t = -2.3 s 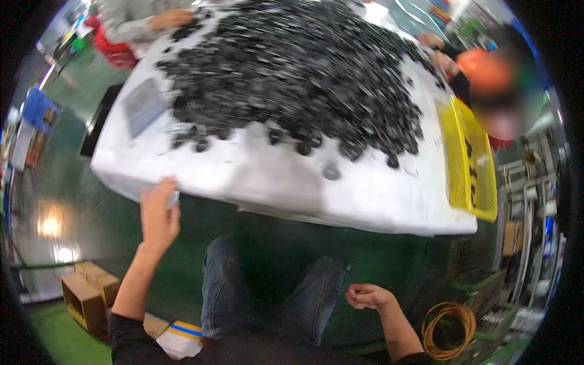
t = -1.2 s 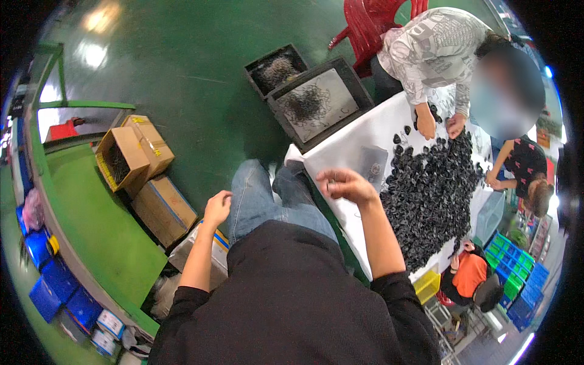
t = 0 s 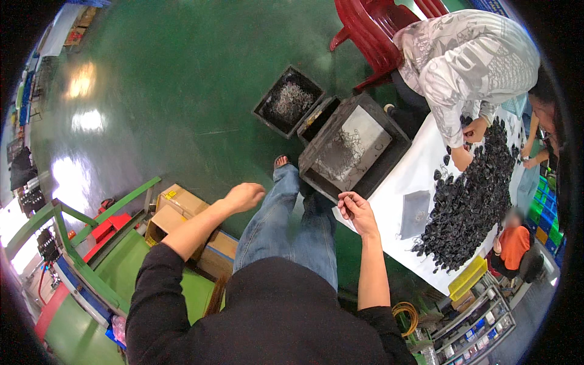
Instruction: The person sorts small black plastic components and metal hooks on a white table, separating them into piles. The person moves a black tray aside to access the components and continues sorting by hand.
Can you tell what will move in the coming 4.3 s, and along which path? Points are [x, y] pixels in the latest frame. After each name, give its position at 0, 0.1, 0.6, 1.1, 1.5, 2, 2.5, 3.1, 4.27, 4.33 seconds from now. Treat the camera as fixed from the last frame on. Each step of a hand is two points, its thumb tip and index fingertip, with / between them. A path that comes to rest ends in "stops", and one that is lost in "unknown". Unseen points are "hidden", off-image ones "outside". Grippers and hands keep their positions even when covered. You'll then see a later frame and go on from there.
black plastic tray of metal hooks: [352, 149] [352, 149] [357, 157] [320, 144] [275, 146] [294, 156] [294, 154] [301, 165] [261, 144] [262, 145]
small metal hook: [378, 141] [378, 141] [378, 141] [344, 133] [307, 127] [326, 134] [323, 130] [322, 138] [366, 144] [366, 143]
left hand: [262, 195]/[263, 192] [282, 188]/[282, 180] [307, 158]/[308, 142] [261, 160]/[263, 153] [224, 180]/[226, 170] [242, 187]/[244, 175] [240, 186]/[242, 170] [244, 199]/[248, 183] [226, 188]/[222, 179] [228, 188]/[225, 180]
right hand: [348, 197]/[340, 196] [345, 198]/[339, 197] [362, 230]/[356, 227] [373, 207]/[366, 201] [365, 164]/[365, 159] [362, 154]/[362, 147] [333, 147]/[335, 147] [323, 152]/[322, 152] [376, 141]/[376, 141] [376, 141]/[375, 141]

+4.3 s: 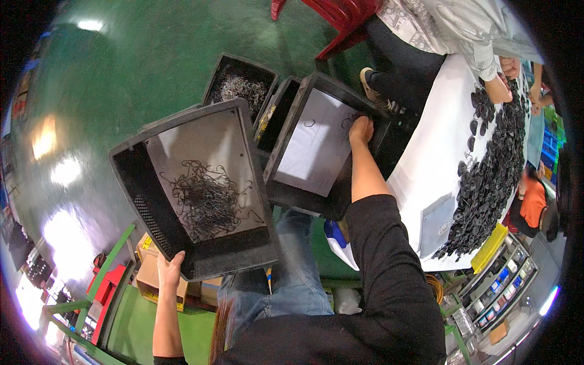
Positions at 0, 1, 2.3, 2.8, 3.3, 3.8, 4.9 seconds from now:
black plastic tray of metal hooks: [198, 189] [335, 148] [334, 154] [344, 168] stops
flat grey plastic bag: [438, 225] [438, 225] [438, 225] [438, 225] [439, 228] [456, 249] [478, 268]
left hand: [182, 252]/[176, 241] [271, 176]/[270, 149] [282, 200]/[270, 165] [405, 272]/[416, 256] [419, 235]/[433, 221] [451, 254]/[447, 238] [435, 245]/[436, 237]
right hand: [361, 120]/[359, 120] [329, 172]/[341, 155] unknown

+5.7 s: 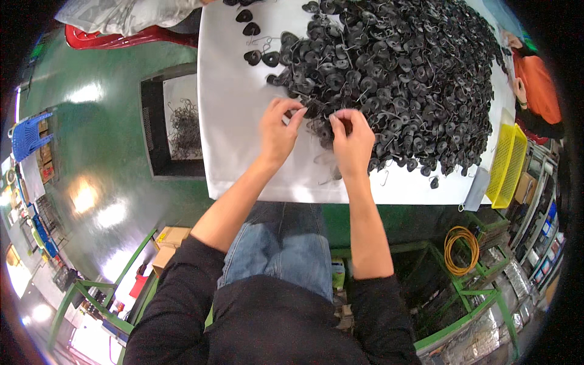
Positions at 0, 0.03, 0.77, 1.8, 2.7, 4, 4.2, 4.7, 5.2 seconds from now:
left hand: [309, 110]/[304, 107] [306, 112]/[302, 109] [274, 75]/[271, 73] [260, 76]/[254, 71] [249, 73]/[252, 63] [256, 89]/[252, 77] [272, 95]/[274, 88] [262, 104]/[260, 98] [248, 106]/[250, 98]
right hand: [336, 115]/[340, 116] [337, 117]/[341, 118] [305, 104]/[312, 102] [321, 92]/[325, 83] [275, 39]/[276, 36] [308, 48]/[303, 49] [300, 52]/[302, 48] [303, 59]/[308, 63] [299, 83]/[301, 79]

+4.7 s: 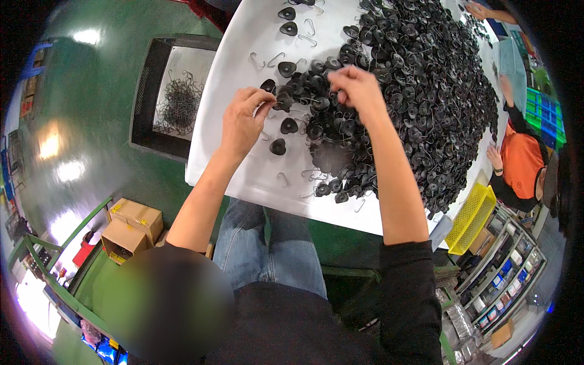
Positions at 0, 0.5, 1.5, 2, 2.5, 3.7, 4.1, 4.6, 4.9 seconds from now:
handful of black plastic components: hidden hidden [262, 102] [266, 93] [260, 98] [220, 94] [264, 93] [279, 103] [233, 101]
handful of black plastic components: hidden hidden hidden [289, 72] [289, 72] [287, 89] [335, 110] [301, 99] [314, 121]
left hand: [272, 107]/[272, 101] [258, 104]/[264, 97] [273, 93]/[272, 99] [262, 97]/[260, 102] [251, 98]/[248, 104] [225, 78]/[234, 83] [268, 95]/[263, 87] [292, 103]/[285, 96] [249, 86]/[255, 88]
right hand: [328, 78]/[329, 84] [311, 98]/[315, 96] [288, 106]/[291, 105] [301, 78]/[307, 70] [292, 76]/[302, 75] [281, 91]/[293, 93] [330, 89]/[326, 94] [300, 96]/[313, 102] [313, 101]/[310, 101]

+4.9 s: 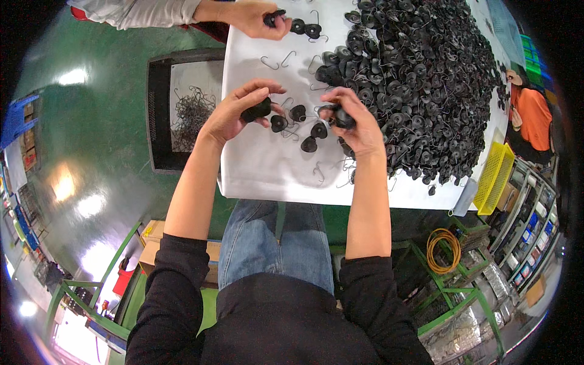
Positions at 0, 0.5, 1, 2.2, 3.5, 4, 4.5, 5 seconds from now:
handful of black plastic components: [257, 110] [263, 130] [308, 143] [288, 127] hidden hidden hidden hidden
handful of black plastic components: [341, 116] [338, 109] [331, 109] [344, 138] [485, 194] hidden hidden hidden
left hand: [270, 92]/[276, 93] [276, 134]/[273, 128] [311, 145]/[305, 137] [295, 134]/[287, 122] [429, 145]/[433, 142] [325, 140]/[324, 132] [330, 119]/[325, 108] [334, 67]/[322, 50]
right hand: [337, 97]/[332, 96] [320, 111]/[326, 109] [325, 119]/[330, 116] [367, 125]/[345, 119] [492, 200]/[492, 193] [491, 181]/[495, 179] [342, 104]/[345, 95] [353, 75]/[355, 68]

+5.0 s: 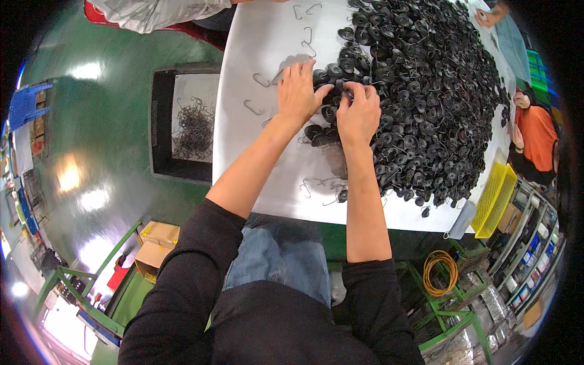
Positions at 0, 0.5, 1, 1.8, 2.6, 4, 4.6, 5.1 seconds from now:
handful of black plastic components: hidden hidden hidden [285, 87] [281, 131] [275, 160] [254, 131] [263, 117]
left hand: [326, 85]/[315, 68] [316, 100]/[312, 96] [301, 104]/[297, 92] [289, 88]/[274, 86] [300, 132]/[293, 128] [278, 144]/[287, 142] [269, 118]/[270, 117] [278, 112]/[275, 105]
right hand: [343, 93]/[346, 86] [359, 78]/[358, 70] [330, 91]/[331, 80] [326, 111]/[327, 106] [337, 137]/[341, 134] [330, 107]/[338, 102] [336, 120]/[338, 122] [354, 127]/[358, 129]

